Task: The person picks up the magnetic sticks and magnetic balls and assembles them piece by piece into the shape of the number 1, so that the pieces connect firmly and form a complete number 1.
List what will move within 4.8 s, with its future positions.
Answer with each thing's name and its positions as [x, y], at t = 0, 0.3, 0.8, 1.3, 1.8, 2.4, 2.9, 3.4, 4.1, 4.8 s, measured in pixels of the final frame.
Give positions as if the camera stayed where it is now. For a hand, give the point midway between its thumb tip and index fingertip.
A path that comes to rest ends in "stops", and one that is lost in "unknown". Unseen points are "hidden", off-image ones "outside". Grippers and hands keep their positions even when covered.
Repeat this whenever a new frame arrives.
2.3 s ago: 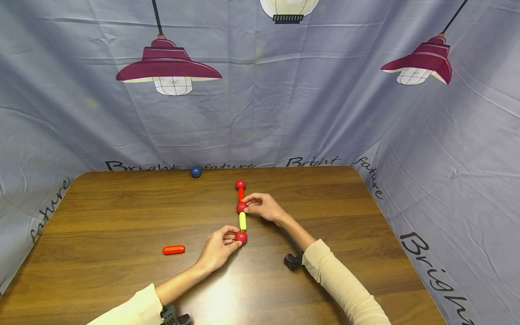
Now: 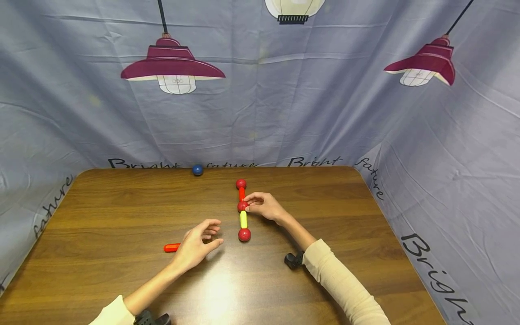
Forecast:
red magnetic stick: [173, 247] [173, 247] [173, 247] [176, 246] [183, 242] [214, 244] [239, 254] [243, 252] stops
left hand: [226, 233] [202, 236] [179, 249] [181, 250] [187, 246] [219, 251] [243, 256] [249, 254] stops

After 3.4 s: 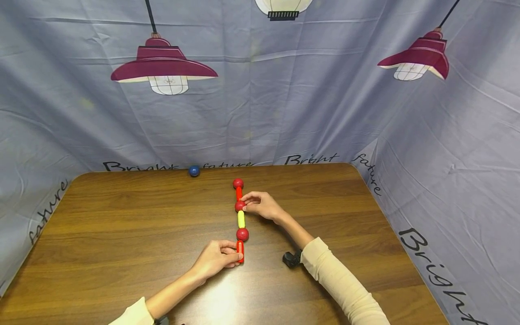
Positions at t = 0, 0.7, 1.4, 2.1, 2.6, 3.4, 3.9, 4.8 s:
left hand: [246, 254] [248, 253] [248, 254] [250, 254] [245, 249] [213, 201] [200, 180] [197, 169]

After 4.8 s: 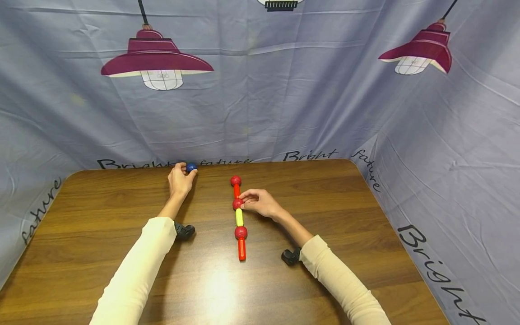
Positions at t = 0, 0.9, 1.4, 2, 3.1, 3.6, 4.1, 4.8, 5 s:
blue magnetic ball: [191, 168] [197, 173] [206, 186] [215, 207] [223, 245] [231, 262] [235, 266] stops
left hand: [194, 167] [200, 173] [210, 186] [219, 208] [228, 248] [236, 264] [240, 267] stops

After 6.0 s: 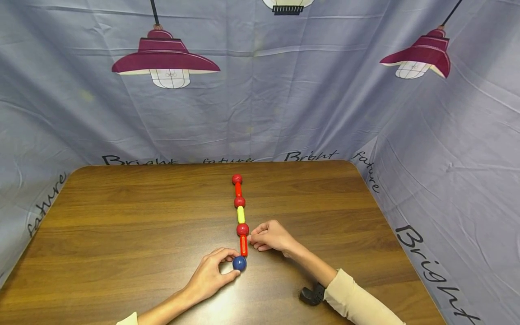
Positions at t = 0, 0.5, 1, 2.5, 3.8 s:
left hand: [244, 266] [244, 266] [245, 266] [240, 265] [232, 260]
right hand: [254, 240] [248, 249] [247, 250] [240, 249] [244, 245]

